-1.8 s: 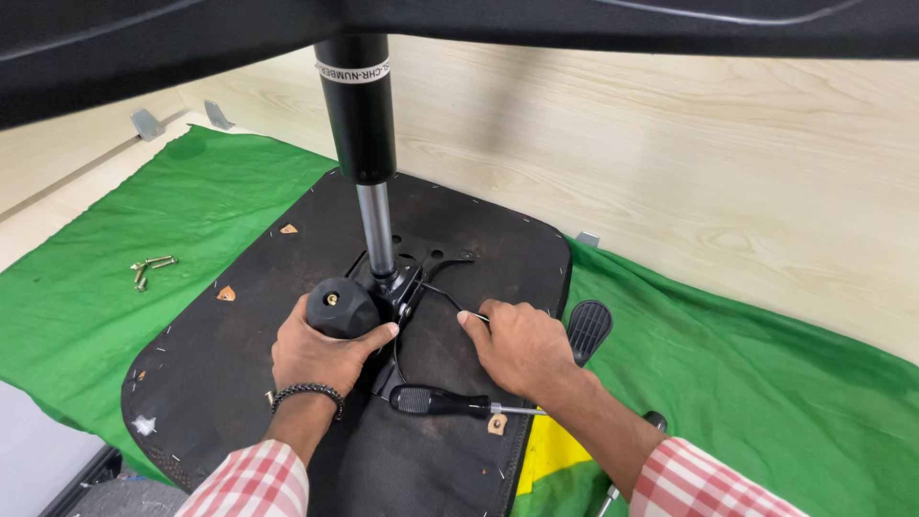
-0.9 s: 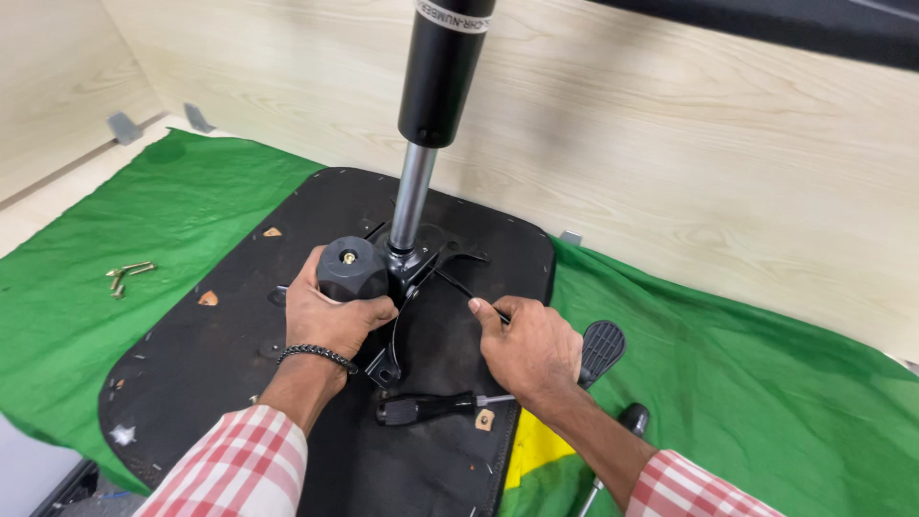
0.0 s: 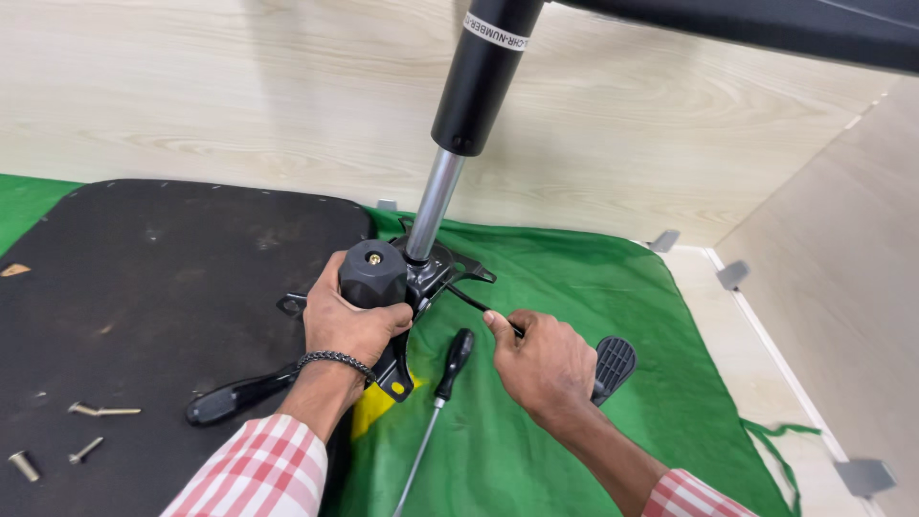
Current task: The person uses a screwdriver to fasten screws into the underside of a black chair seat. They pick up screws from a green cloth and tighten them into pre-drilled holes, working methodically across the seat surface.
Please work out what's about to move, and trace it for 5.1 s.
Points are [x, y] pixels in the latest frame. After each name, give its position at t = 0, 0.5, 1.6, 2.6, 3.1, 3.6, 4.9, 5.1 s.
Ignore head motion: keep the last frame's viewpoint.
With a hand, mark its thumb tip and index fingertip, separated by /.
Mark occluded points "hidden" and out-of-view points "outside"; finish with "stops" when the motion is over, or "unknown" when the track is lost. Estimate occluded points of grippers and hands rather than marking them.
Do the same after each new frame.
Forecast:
chair base with gas lift and tilt mechanism: [431, 218] [570, 246] [605, 259] [608, 261] [600, 268] [608, 291] stops
left hand: [410, 311]/[384, 266] [533, 336]/[512, 292] [560, 340]/[541, 295] [560, 340]/[536, 292] [546, 350]/[507, 295] [526, 398]/[496, 341] [229, 453]/[242, 416] [243, 456]/[259, 420]
right hand: [490, 314]/[508, 338] [604, 348]/[619, 372] [632, 358]/[638, 382] [634, 360]/[635, 390] [641, 411]/[656, 392] [592, 451]/[625, 404] [288, 448]/[314, 401] [276, 448]/[294, 408]

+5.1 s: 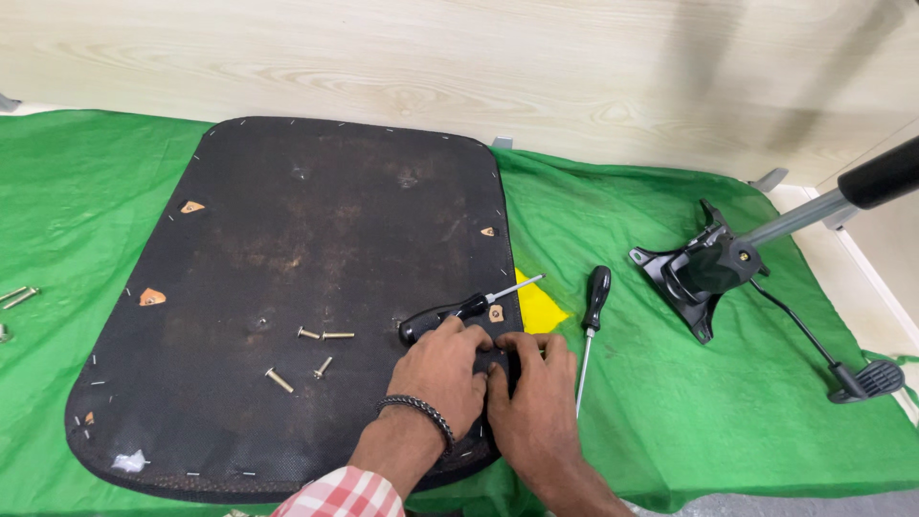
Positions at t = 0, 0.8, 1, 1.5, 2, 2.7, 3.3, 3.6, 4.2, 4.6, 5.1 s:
left hand: [482, 379]/[483, 350] [492, 389]/[494, 380] [493, 396]/[499, 383] [480, 411]/[495, 394] [471, 414]/[481, 400] [471, 413]/[483, 401] [473, 413]/[483, 406] [476, 416]/[485, 405] [489, 438]/[493, 413] [488, 440]/[494, 418] [486, 441]/[497, 410]
right hand: [498, 373]/[506, 339] [500, 399]/[512, 398] [505, 415]/[516, 407] [514, 437]/[523, 402] [497, 426]/[520, 423] [503, 443]/[505, 424] [504, 446]/[506, 428] [500, 435]/[521, 434] [504, 433]/[517, 427] [503, 436]/[514, 419] [504, 432]/[517, 410]

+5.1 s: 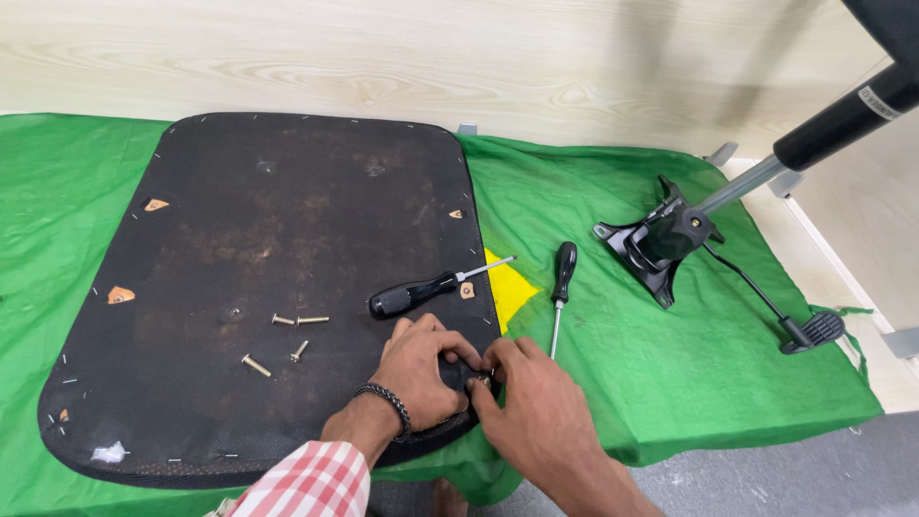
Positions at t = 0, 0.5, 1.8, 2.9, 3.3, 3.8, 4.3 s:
bunch of brass screws: [286, 342] [286, 342] [286, 342] [286, 342] [286, 342] [305, 337] [301, 344]
brass screw: [485, 378] [485, 385] [482, 388] [463, 350] [435, 330] hidden hidden
left hand: [465, 399]/[474, 370] [462, 400]/[475, 371] [460, 401]/[470, 368] [458, 367]/[462, 355] [430, 324]/[444, 348] [331, 336]/[326, 343] [330, 341]/[331, 345]
right hand: [480, 387]/[493, 367] [477, 389]/[498, 384] [484, 400]/[477, 381] [470, 357]/[470, 342] [439, 337]/[438, 325] [427, 346]/[414, 270] [425, 330]/[410, 293]

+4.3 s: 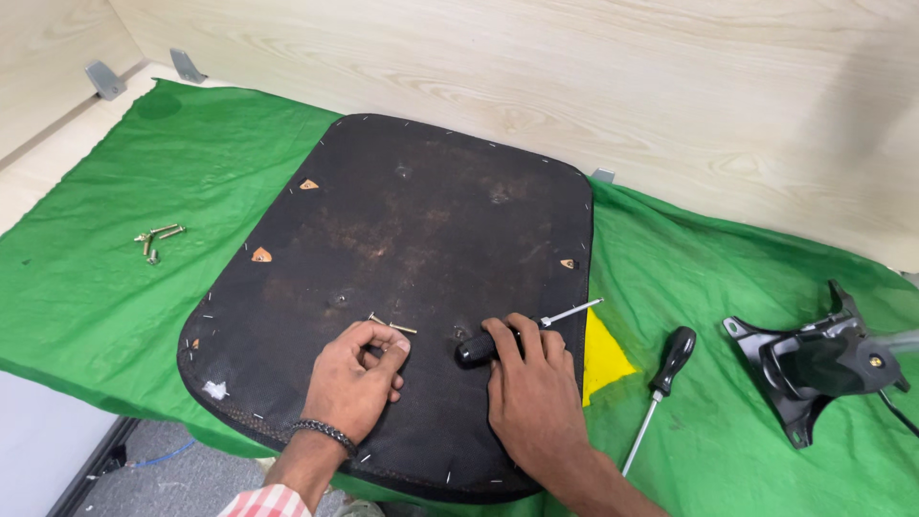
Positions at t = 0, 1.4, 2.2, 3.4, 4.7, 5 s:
black-handled screwdriver: [523, 330] [466, 342] [488, 351] [361, 324] [185, 234] [166, 238]
black chair seat: [406, 287] [376, 265] [410, 286] [417, 291] stops
bunch of brass screws: [382, 339] [375, 322] [381, 336] [232, 258] [215, 265] [194, 256]
left hand: [407, 345]/[407, 349] [399, 363]/[386, 339] [399, 364]/[390, 349] [264, 220]/[272, 251] [214, 235]/[235, 238] [186, 242]/[195, 237]
right hand: [496, 365]/[492, 324] [441, 367]/[450, 320] [452, 360]/[467, 326] [347, 313]/[386, 265] [168, 232]/[198, 233] [147, 230]/[171, 241]

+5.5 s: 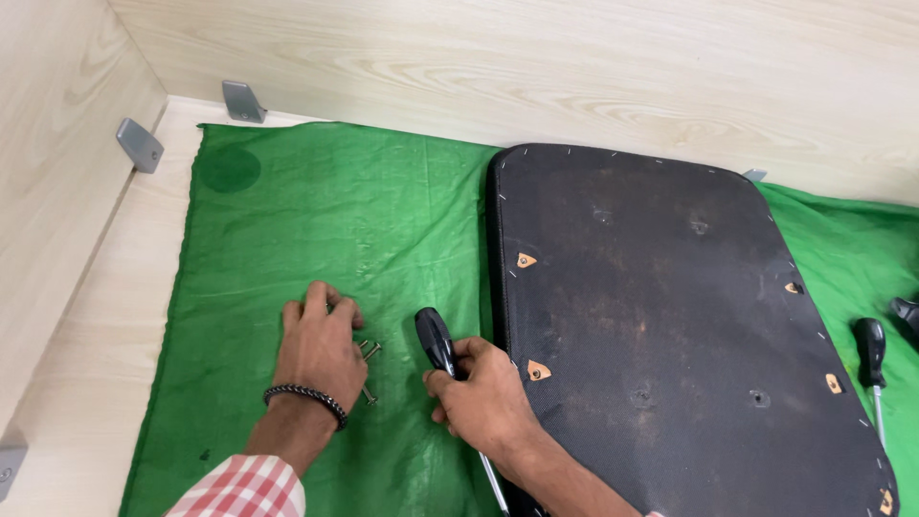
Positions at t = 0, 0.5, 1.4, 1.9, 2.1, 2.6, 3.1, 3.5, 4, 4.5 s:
black-handled screwdriver: [457, 388] [470, 386] [575, 425] [585, 431] [598, 431] [593, 415] [615, 373] [653, 288] [681, 253] [672, 237]
bunch of brass screws: [359, 349] [338, 318] stops
brass screw: hidden hidden [422, 332] [537, 275] [529, 267] [530, 256] [541, 258] stops
left hand: [349, 351]/[356, 324] [385, 339]/[374, 324] [425, 336]/[417, 324] [544, 284]/[542, 265] [531, 274]/[528, 251] [532, 264]/[532, 248] [541, 265]/[545, 250] [542, 264]/[548, 252] stops
right hand: [428, 378]/[440, 366] [440, 373]/[445, 366] [555, 399]/[551, 402] [573, 402]/[561, 413] [584, 411]/[580, 416] [582, 399]/[580, 404] [609, 353]/[609, 369] [649, 270]/[651, 275] [667, 258]/[673, 232] [657, 250]/[663, 224]

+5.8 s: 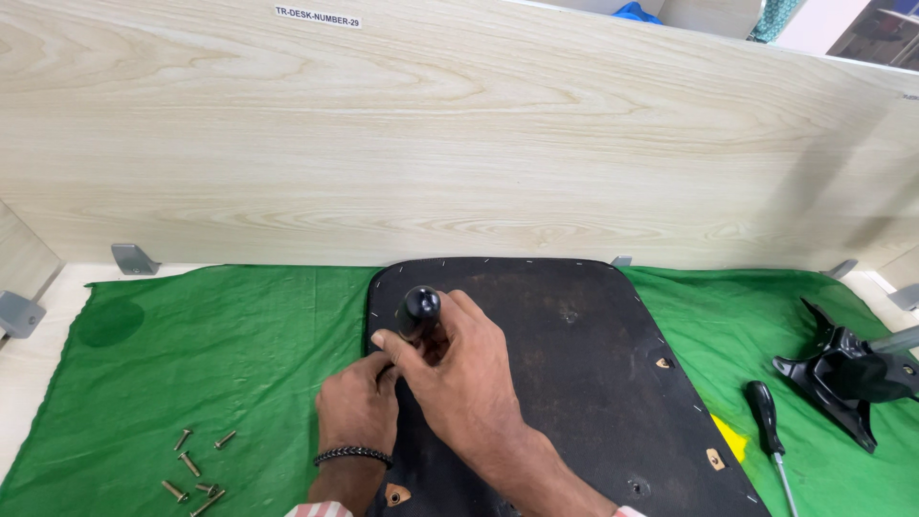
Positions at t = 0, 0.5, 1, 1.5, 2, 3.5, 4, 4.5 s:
black-handled screwdriver: [412, 323] [407, 331] [415, 329] [409, 313] [403, 312] [421, 304] [422, 320] [415, 314]
left hand: [392, 364]/[393, 359] [395, 364]/[390, 375] [405, 358]/[397, 382] [393, 355]/[396, 365] [398, 363]/[397, 364] [401, 353]/[404, 357] [397, 365]/[400, 369] [398, 362]/[407, 353]
right hand: [382, 342]/[418, 345] [388, 357]/[398, 352] [381, 356]/[415, 358] [393, 346]/[405, 339] [385, 348]/[404, 332] [383, 334]/[410, 327] [390, 350]/[400, 329] [397, 346]/[386, 319]

